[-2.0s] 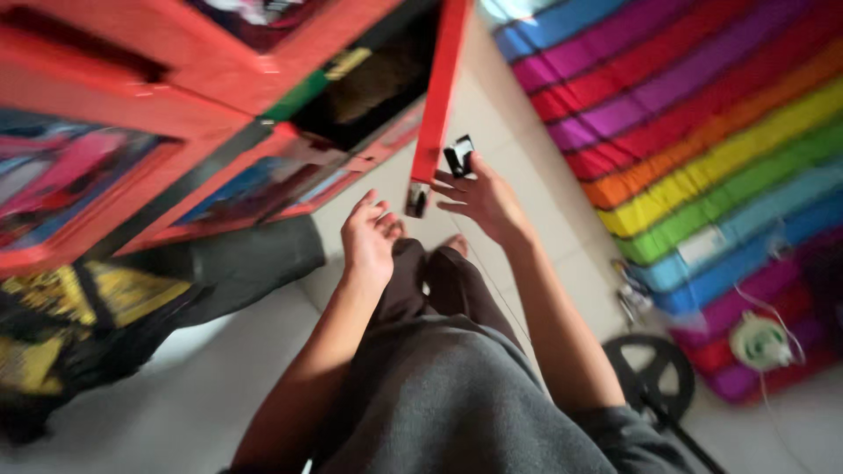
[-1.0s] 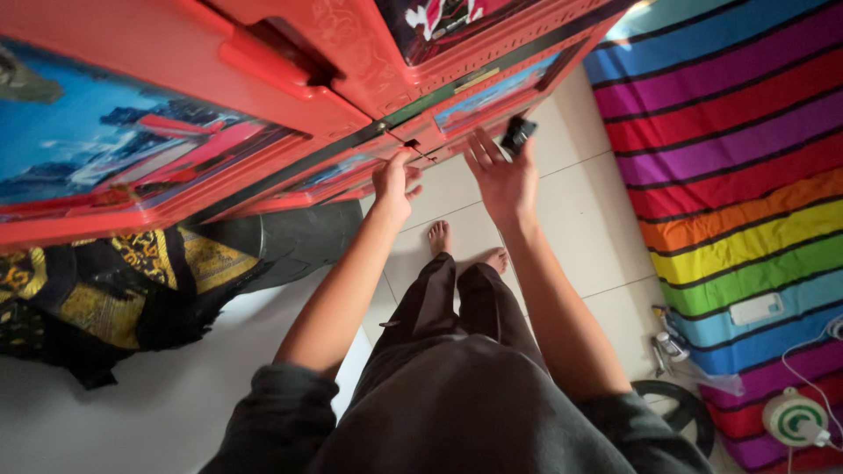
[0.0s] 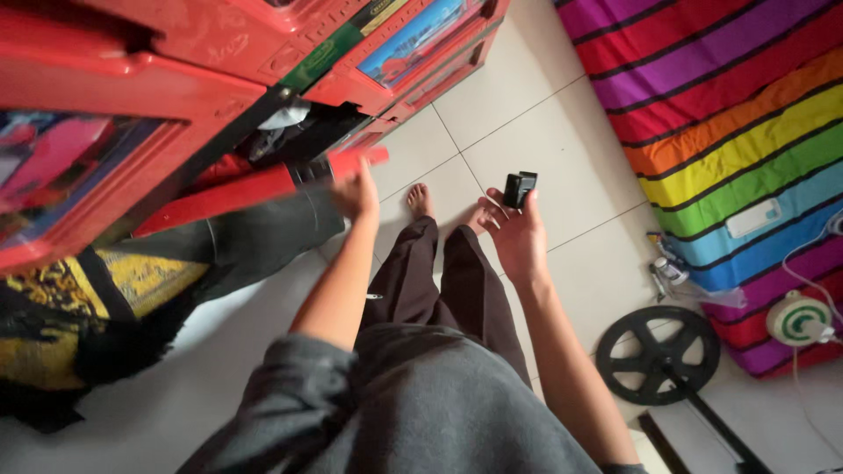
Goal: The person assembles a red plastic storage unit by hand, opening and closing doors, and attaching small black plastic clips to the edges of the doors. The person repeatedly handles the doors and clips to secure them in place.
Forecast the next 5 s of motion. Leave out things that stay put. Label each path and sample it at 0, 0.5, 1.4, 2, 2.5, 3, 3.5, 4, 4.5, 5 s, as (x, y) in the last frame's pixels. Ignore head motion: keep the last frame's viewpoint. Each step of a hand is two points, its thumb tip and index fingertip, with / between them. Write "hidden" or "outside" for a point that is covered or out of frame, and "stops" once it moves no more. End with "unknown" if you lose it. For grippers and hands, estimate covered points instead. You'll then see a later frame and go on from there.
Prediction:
red plastic cabinet door with picture panel: (250, 195) (277, 188) (105, 288) (105, 285) (110, 307) (154, 284) (123, 292) (138, 261) (58, 252) (22, 224)
small black plastic clip: (519, 190) (474, 184) (428, 242) (425, 245) (426, 250) (437, 252) (445, 245) (456, 263) (476, 230) (476, 209)
small black plastic clip: (311, 174) (311, 174) (388, 207) (385, 206) (377, 218) (369, 228) (374, 228) (427, 241) (452, 195) (449, 177)
left hand: (360, 153)/(352, 170) (353, 227)/(354, 209) (381, 226)/(365, 201) (399, 226)/(385, 216) (394, 227)/(381, 258) (386, 239)/(371, 265) (390, 250)/(364, 269) (417, 284)/(410, 252) (395, 206)/(388, 209) (375, 196)/(370, 206)
right hand: (537, 191)/(503, 188) (500, 177)/(477, 173) (402, 223)/(386, 209) (398, 226)/(381, 210) (400, 223)/(383, 224) (416, 223)/(405, 226) (421, 211)/(410, 215) (426, 251)/(423, 229) (454, 198)/(448, 195) (453, 178)/(451, 177)

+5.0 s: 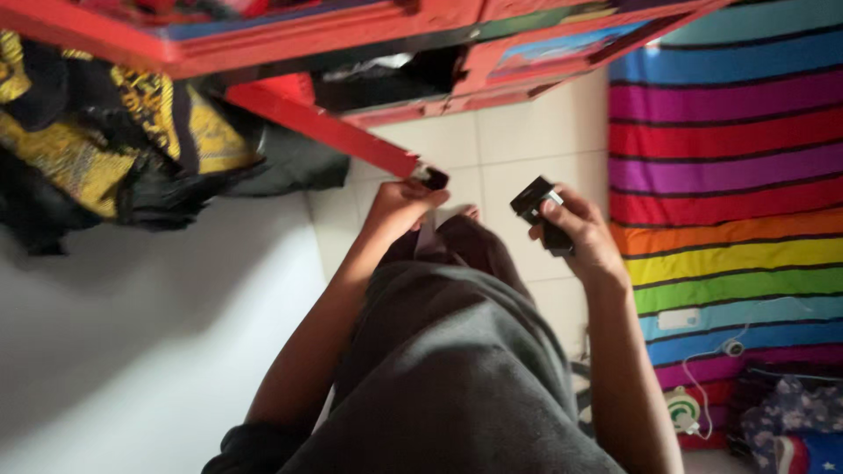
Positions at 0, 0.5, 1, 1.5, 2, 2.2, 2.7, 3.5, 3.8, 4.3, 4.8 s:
red plastic cabinet door with picture panel: (329, 129) (349, 103) (375, 105) (364, 105) (350, 103) (344, 101) (350, 104) (368, 108) (342, 110) (338, 109) (373, 107)
small black plastic clip: (557, 238) (533, 211) (537, 206) (530, 215) hidden hidden hidden (510, 198) (503, 209) (499, 209) (483, 200)
small black plastic clip: (533, 200) (511, 171) (513, 170) (502, 189) (463, 206) (455, 207) (464, 196) (486, 170) (478, 180) (477, 177) (463, 161)
left hand: (442, 195)/(431, 203) (459, 194)/(447, 210) (468, 199)/(446, 196) (461, 191)/(406, 144) (442, 184)/(445, 171) (433, 181)/(439, 175) (440, 191)/(435, 172) (438, 202)/(437, 193) (428, 200)/(430, 193) (423, 198)/(430, 213) (423, 204)/(418, 219)
right hand: (548, 204)/(537, 201) (528, 172)/(514, 168) (529, 168)/(516, 161) (513, 186)/(508, 150) (452, 193)/(444, 168) (441, 192)/(437, 161) (441, 209)/(442, 182) (503, 159)/(485, 148) (496, 171)/(483, 168) (492, 177)/(497, 181) (467, 173)/(468, 149)

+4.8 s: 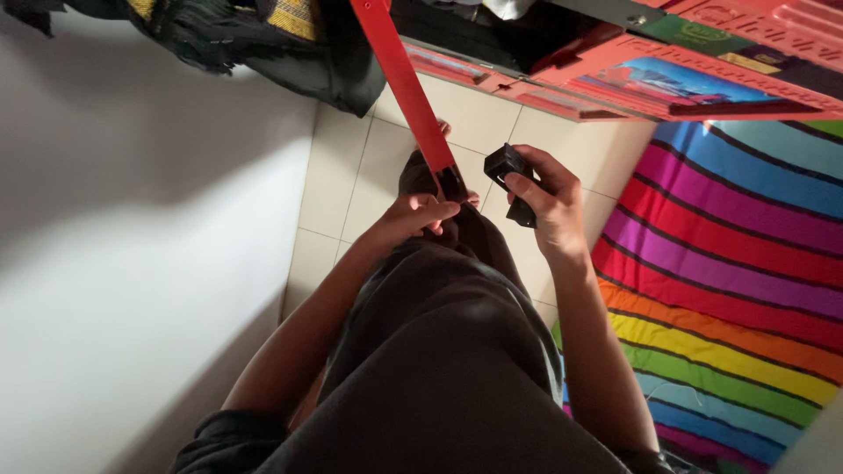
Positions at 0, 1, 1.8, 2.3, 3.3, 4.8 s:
red plastic cabinet door with picture panel: (408, 92) (372, 82) (377, 80) (356, 68) (402, 58) (461, 87)
small black plastic clip: (523, 211) (538, 203) (506, 204) (512, 191) (543, 199) (546, 213)
small black plastic clip: (506, 166) (521, 159) (476, 168) (497, 157) (517, 158) (531, 170)
left hand: (454, 206)/(444, 218) (414, 200)/(403, 163) (394, 213)/(390, 181) (378, 215)/(377, 193) (452, 185)/(447, 177) (498, 129)/(523, 108)
right hand: (510, 181)/(512, 152) (527, 171)/(529, 151) (485, 174)/(479, 157) (510, 163)/(502, 149) (529, 164)/(519, 147) (540, 174)/(534, 165)

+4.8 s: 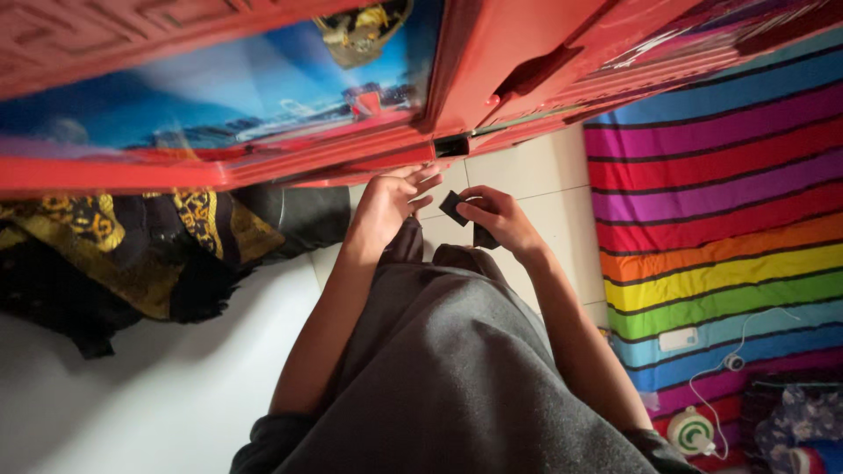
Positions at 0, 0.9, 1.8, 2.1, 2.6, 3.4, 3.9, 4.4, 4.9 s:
red plastic cabinet door with picture panel: (527, 130) (527, 130) (527, 130) (506, 76) (517, 98) (552, 91) (541, 87) (567, 103) (569, 109)
red plastic cabinet door with picture panel: (362, 169) (339, 144) stops
small black plastic clip: (485, 237) (515, 225) (556, 254) (568, 254) (577, 244) (588, 232) (578, 189) (601, 199) (592, 211)
small black plastic clip: (456, 207) (492, 192) (549, 218) (560, 219) (571, 210) (585, 194) (568, 159) (606, 163) (620, 175)
left hand: (409, 186)/(428, 160) (451, 163)/(447, 144) (399, 146)/(377, 110) (377, 143)/(359, 131) (416, 222)/(425, 200) (502, 195)/(509, 168) (505, 190)/(520, 159) (500, 181)/(518, 163) (498, 182)/(516, 163)
right hand: (461, 208)/(458, 201) (501, 193)/(495, 186) (558, 223)/(550, 221) (569, 221)/(561, 217) (580, 213)/(571, 209) (590, 196)/(591, 188) (559, 168)/(584, 162) (605, 169)/(618, 167) (610, 177)/(635, 166)

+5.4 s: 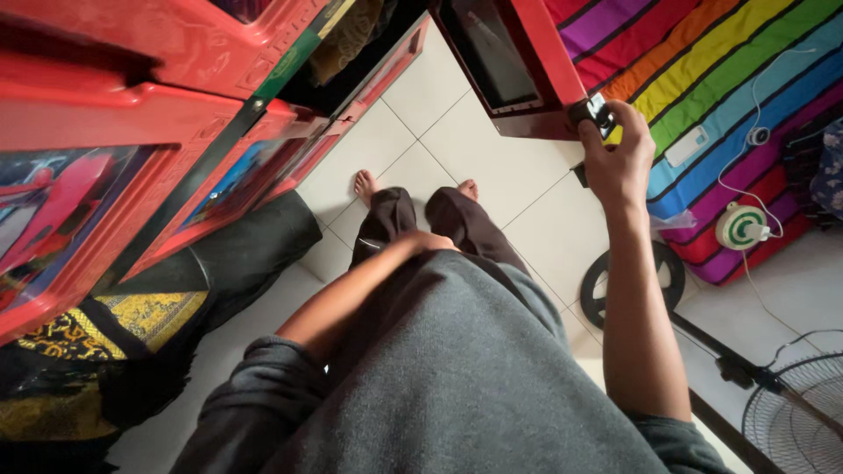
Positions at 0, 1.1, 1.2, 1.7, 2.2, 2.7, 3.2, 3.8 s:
red plastic cabinet door with picture panel: (507, 66) (488, 56) (489, 49) (551, 37) stops
red plastic cabinet door with picture panel: (224, 188) (224, 188) (224, 188) (224, 188) (284, 147) (247, 171) (201, 201) (201, 201)
small black plastic clip: (584, 174) hidden hidden hidden (503, 163) (457, 188) (446, 186) (458, 187)
small black plastic clip: (591, 115) (542, 112) (545, 102) (501, 120) (464, 127) (411, 161) (402, 159) (419, 150)
left hand: (452, 258)/(439, 258) (516, 98)/(505, 78) (506, 97)/(496, 80) (392, 108)/(366, 93) (349, 86)/(358, 72) (413, 211)/(409, 204) (367, 212)/(374, 202) (372, 187)/(377, 185)
right hand: (585, 124)/(607, 103) (537, 130)/(560, 100) (540, 128)/(562, 98) (506, 142)/(515, 110) (476, 150)/(483, 113) (424, 179)/(425, 147) (410, 177)/(417, 149) (425, 172)/(433, 152)

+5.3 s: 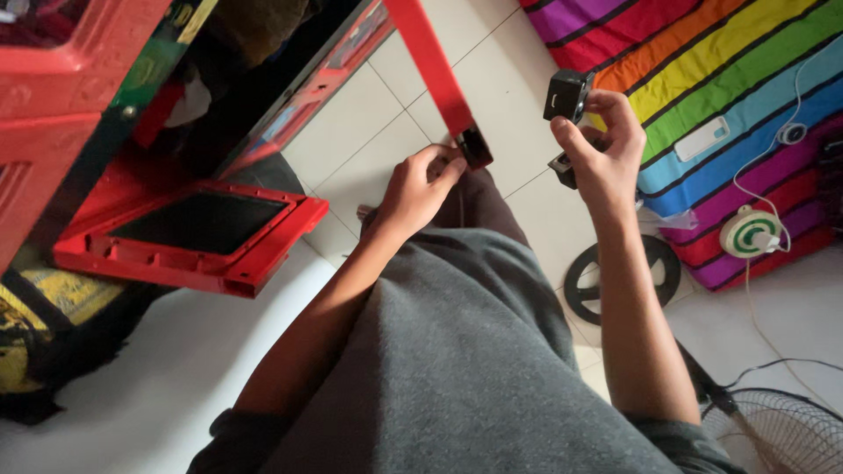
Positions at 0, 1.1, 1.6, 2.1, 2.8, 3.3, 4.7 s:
red plastic cabinet door with picture panel: (432, 72) (469, 32) stops
red plastic cabinet door with picture panel: (198, 230) (198, 230) (198, 230) (198, 230) (198, 230) (198, 230) (97, 156)
small black plastic clip: (565, 169) (563, 166) (487, 164) (434, 161) (418, 177) (417, 172) hidden
small black plastic clip: (568, 96) (550, 98) (459, 80) (388, 137) (379, 146) (376, 146) (355, 153)
left hand: (461, 163)/(457, 162) (434, 156)/(439, 145) (462, 223)/(460, 233) (445, 209)/(445, 223) (382, 207)/(383, 177) (351, 184)/(348, 167) (352, 178)/(361, 159)
right hand: (558, 123)/(579, 105) (555, 117)/(550, 113) (469, 113)/(479, 76) (396, 161)/(404, 132) (386, 169)/(394, 141) (384, 168)/(391, 137) (364, 172)/(374, 148)

